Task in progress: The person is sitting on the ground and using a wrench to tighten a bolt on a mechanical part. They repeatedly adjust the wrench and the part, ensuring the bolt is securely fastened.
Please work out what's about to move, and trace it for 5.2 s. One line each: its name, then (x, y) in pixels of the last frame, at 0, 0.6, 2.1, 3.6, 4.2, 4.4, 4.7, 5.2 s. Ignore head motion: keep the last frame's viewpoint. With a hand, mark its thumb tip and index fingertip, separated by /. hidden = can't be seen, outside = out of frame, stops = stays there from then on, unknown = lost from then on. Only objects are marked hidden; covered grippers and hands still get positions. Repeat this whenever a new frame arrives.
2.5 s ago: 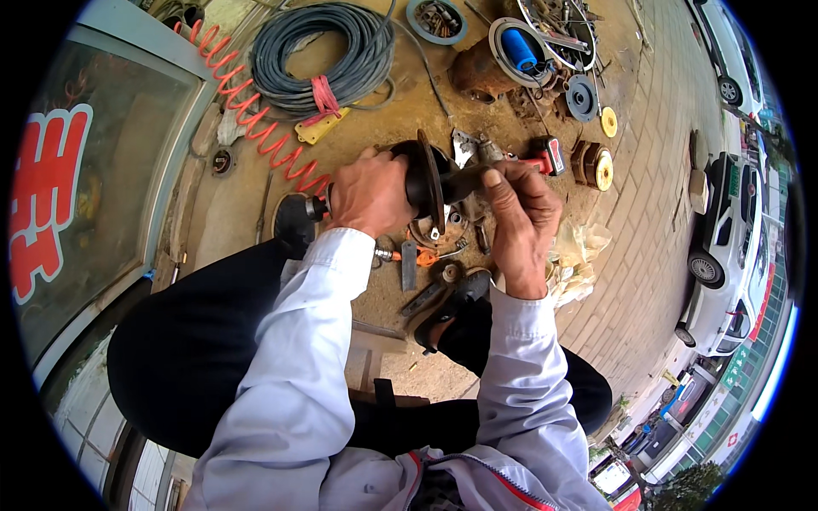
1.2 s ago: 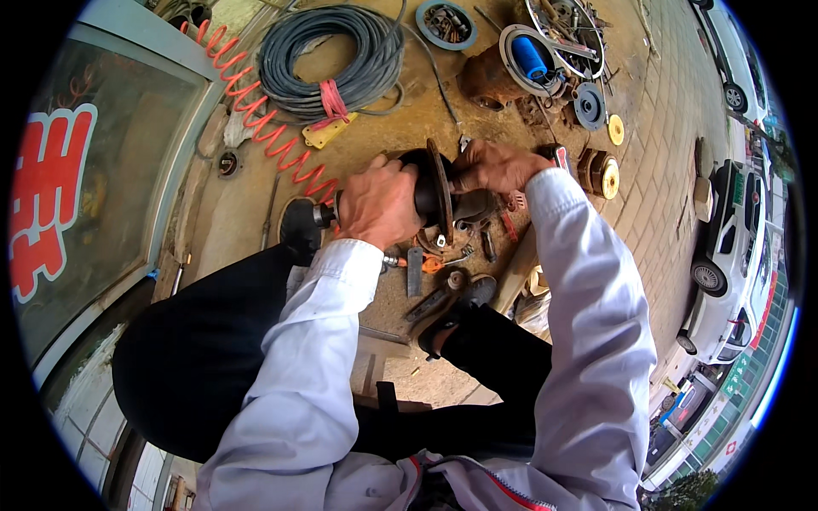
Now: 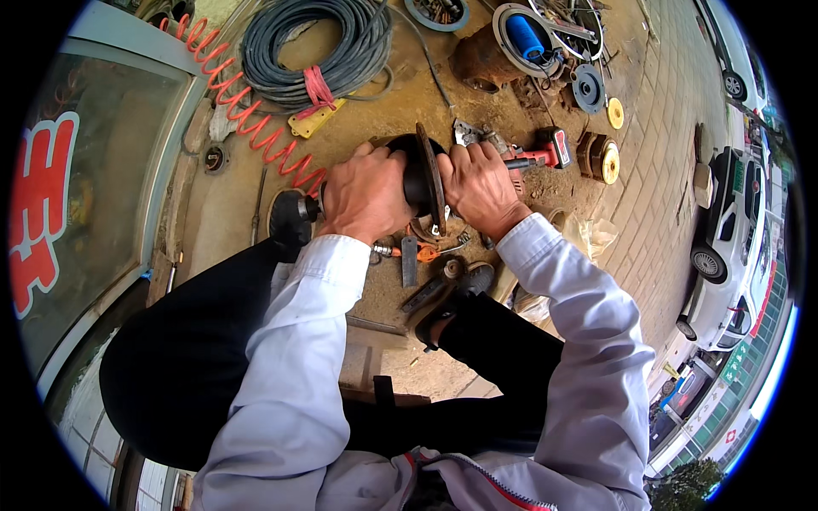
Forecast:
black motor rotor with shaft and round end plate: (426, 179) (421, 179) (404, 180) stops
brown rag: (463, 192) (501, 171) (499, 209) stops
right hand: (445, 169)/(455, 170) (509, 171)/(499, 161) (416, 187)/(414, 183) (430, 188)/(428, 180) (423, 192)/(421, 185) (423, 191)/(423, 190) (430, 190)/(429, 181) (427, 189)/(426, 184)

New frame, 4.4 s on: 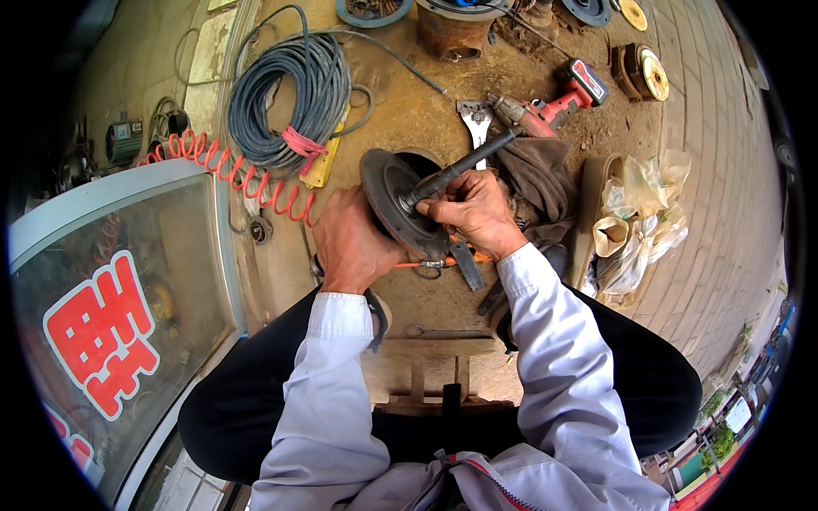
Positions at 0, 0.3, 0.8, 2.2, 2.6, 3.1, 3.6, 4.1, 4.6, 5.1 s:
black motor rotor with shaft and round end plate: (400, 203) (398, 203) (401, 203) (406, 204) (406, 203) (407, 203) (412, 199) stops
left hand: (412, 219)/(386, 198) (414, 221)/(385, 199) (416, 229)/(387, 198) (412, 220)/(386, 201) (413, 218)/(387, 201) (415, 220)/(388, 201) (417, 220)/(389, 196) (430, 216)/(402, 186) (425, 221)/(389, 181) (421, 219)/(387, 189)
right hand: (420, 207)/(424, 205) (428, 203)/(424, 193) (423, 204)/(424, 197) (428, 203)/(427, 192) (422, 204)/(425, 196) (430, 197)/(434, 193) (432, 188)/(435, 192) (443, 171)/(448, 180) (416, 173)/(424, 181) (439, 172)/(447, 183)

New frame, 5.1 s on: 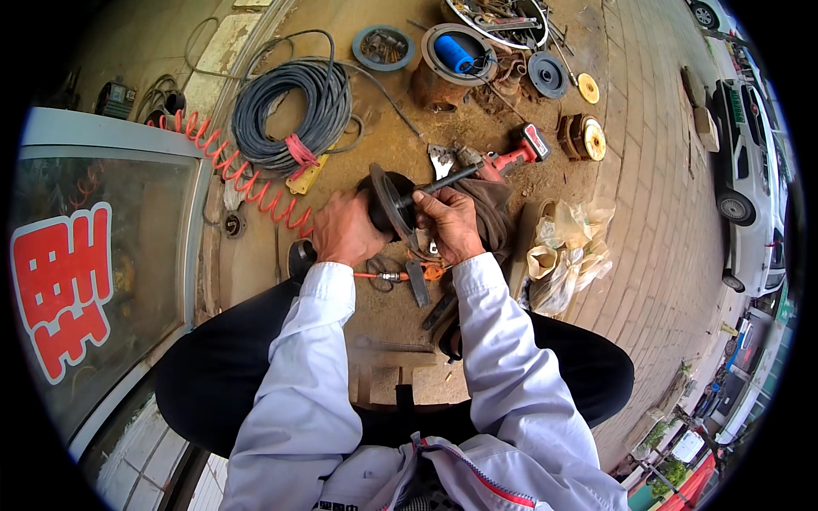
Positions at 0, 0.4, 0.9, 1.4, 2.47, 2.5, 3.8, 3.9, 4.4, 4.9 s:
flat dark metal bar: (418, 284) (418, 284) (418, 284) (418, 284) (422, 303) (422, 303) (451, 184) stops
right hand: (416, 192)/(420, 202) (406, 206)/(409, 208) (415, 201)/(417, 205) (424, 200)/(424, 203) (420, 292)/(423, 289) (421, 294)/(422, 290) (450, 189)/(464, 175) (451, 190)/(464, 176) (454, 189)/(468, 177) (460, 183)/(467, 176)

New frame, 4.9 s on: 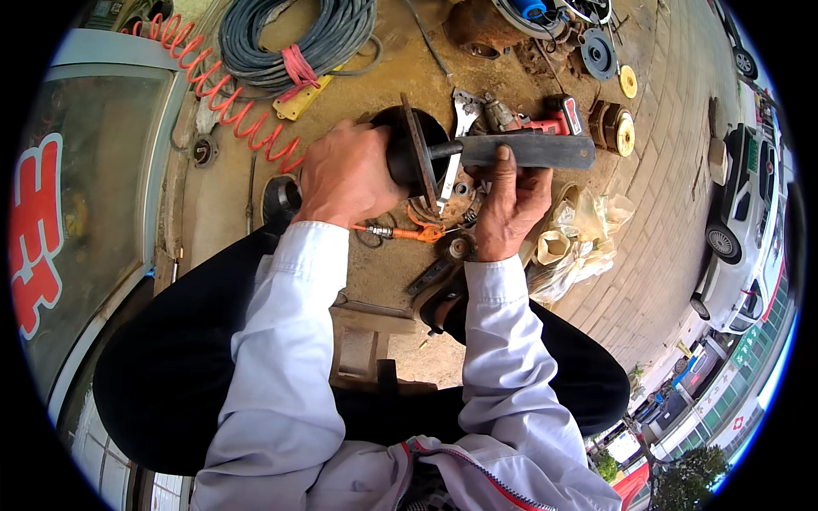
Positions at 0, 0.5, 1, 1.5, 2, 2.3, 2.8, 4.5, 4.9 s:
flat dark metal bar: (527, 152) (531, 166) (511, 158) (481, 177) (478, 174) (465, 173) (470, 172) (453, 166) (466, 170)
right hand: (505, 146)/(513, 141) (534, 155)/(526, 148) (532, 183)/(522, 171) (463, 202)/(458, 200) (462, 183)/(455, 184) (451, 180)/(452, 184) stops

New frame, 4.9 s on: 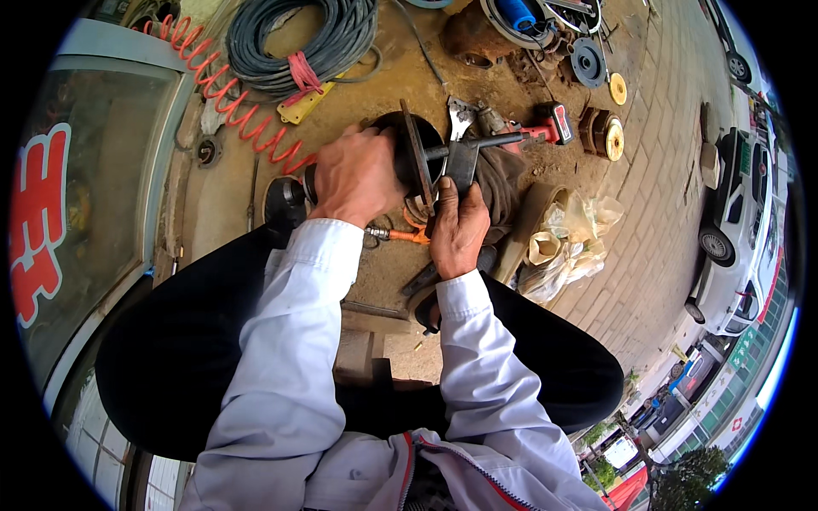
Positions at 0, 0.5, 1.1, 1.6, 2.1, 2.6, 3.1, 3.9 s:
left hand: (400, 177)/(390, 146) (401, 171)/(387, 152) (402, 174)/(392, 143) (402, 177)/(389, 149) (399, 178)/(389, 145) (386, 171)/(379, 145) (394, 170)/(381, 146) (389, 173)/(374, 155)

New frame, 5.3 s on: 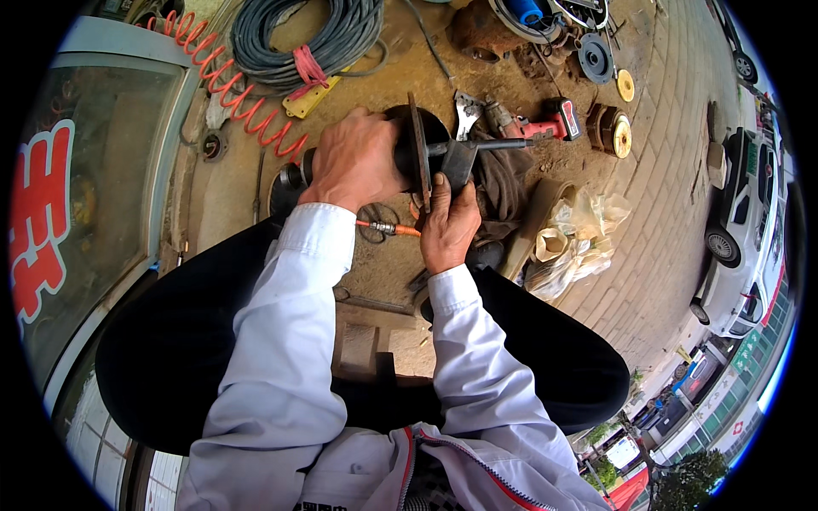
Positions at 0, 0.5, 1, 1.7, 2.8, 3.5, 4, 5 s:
left hand: (406, 168)/(391, 140) (388, 164)/(382, 133) (388, 160)/(384, 139) (392, 166)/(386, 135) (391, 163)/(386, 138) (390, 161)/(386, 141) (388, 163)/(387, 138) (369, 165)/(372, 134)

